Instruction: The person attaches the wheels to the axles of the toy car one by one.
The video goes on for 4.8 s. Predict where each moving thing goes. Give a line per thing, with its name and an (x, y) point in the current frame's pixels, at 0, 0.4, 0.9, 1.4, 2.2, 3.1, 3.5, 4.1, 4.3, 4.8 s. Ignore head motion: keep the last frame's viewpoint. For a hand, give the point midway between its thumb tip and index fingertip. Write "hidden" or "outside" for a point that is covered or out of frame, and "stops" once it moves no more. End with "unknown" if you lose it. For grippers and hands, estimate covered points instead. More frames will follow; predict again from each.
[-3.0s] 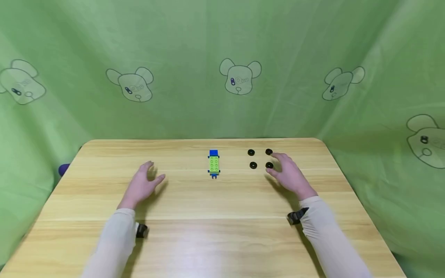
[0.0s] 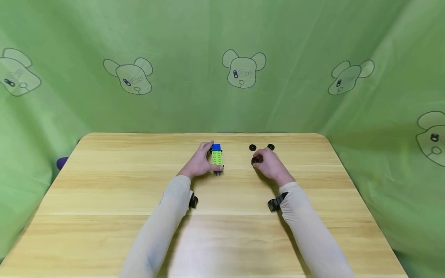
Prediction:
green and blue toy car: (217, 158) (217, 158) (219, 162) (217, 166) (215, 169) stops
black toy wheel: (255, 160) (256, 160) (254, 162) (251, 161) (239, 162) (225, 161) (224, 161) (221, 161) stops
left hand: (229, 154) (229, 155) (229, 159) (227, 162) (225, 161) (227, 163) (227, 162) (225, 159) stops
right hand: (264, 160) (265, 160) (263, 161) (259, 161) (248, 162) (234, 161) stops

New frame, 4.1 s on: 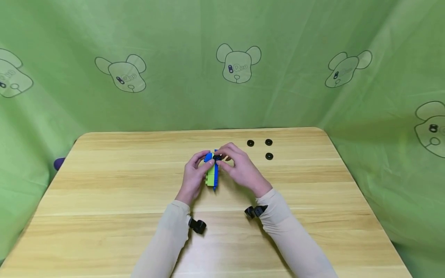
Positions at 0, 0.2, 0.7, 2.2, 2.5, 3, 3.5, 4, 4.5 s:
left hand: (222, 155) (222, 155) (221, 156) (223, 161) stops
right hand: (227, 158) (229, 156) (229, 158) (230, 156) (229, 155) (255, 152) (280, 154) (278, 155) (275, 156)

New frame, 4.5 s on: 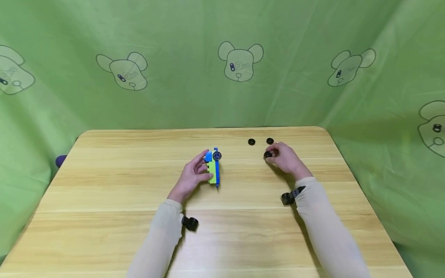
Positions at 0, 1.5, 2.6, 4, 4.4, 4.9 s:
black toy wheel: (268, 155) (244, 166) (227, 175) (222, 177) stops
right hand: (276, 155) (254, 166) (236, 176) (231, 178) (233, 172) (233, 174)

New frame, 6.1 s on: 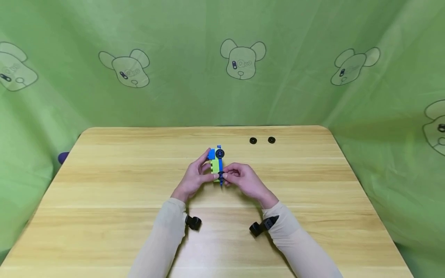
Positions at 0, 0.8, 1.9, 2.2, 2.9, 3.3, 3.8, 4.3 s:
black toy wheel: (220, 154) (221, 152) (215, 146) (217, 148) (220, 152) hidden hidden hidden
black toy wheel: (221, 176) (223, 174) (224, 159) (225, 160) (228, 154) (231, 149) hidden hidden
right hand: (234, 174) (236, 172) (234, 164) (234, 165) (238, 161) (240, 156) (242, 155) (242, 152)

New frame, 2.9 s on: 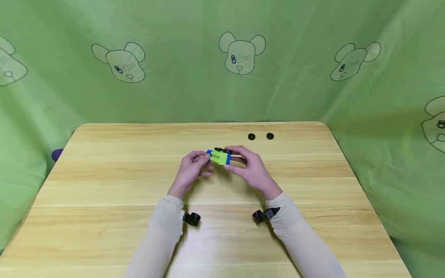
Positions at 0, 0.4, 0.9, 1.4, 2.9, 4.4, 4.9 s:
black toy wheel: (218, 149) hidden hidden hidden (223, 170) hidden (222, 172)
left hand: (220, 155) (223, 153) (230, 157) (229, 157) (226, 157) stops
right hand: (237, 158) (239, 153) (241, 152) (241, 149) (237, 151) (260, 135) (260, 137)

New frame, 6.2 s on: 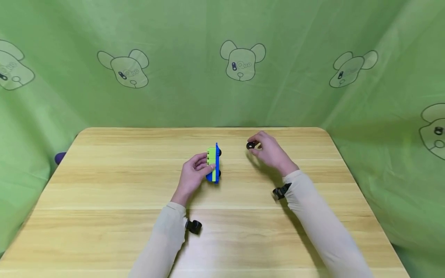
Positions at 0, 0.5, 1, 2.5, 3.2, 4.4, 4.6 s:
black toy wheel: (250, 145) (247, 149) (239, 152) (226, 158) (223, 159) (220, 159) (219, 159)
right hand: (259, 145) (255, 149) (248, 152) (235, 159) (232, 160) stops

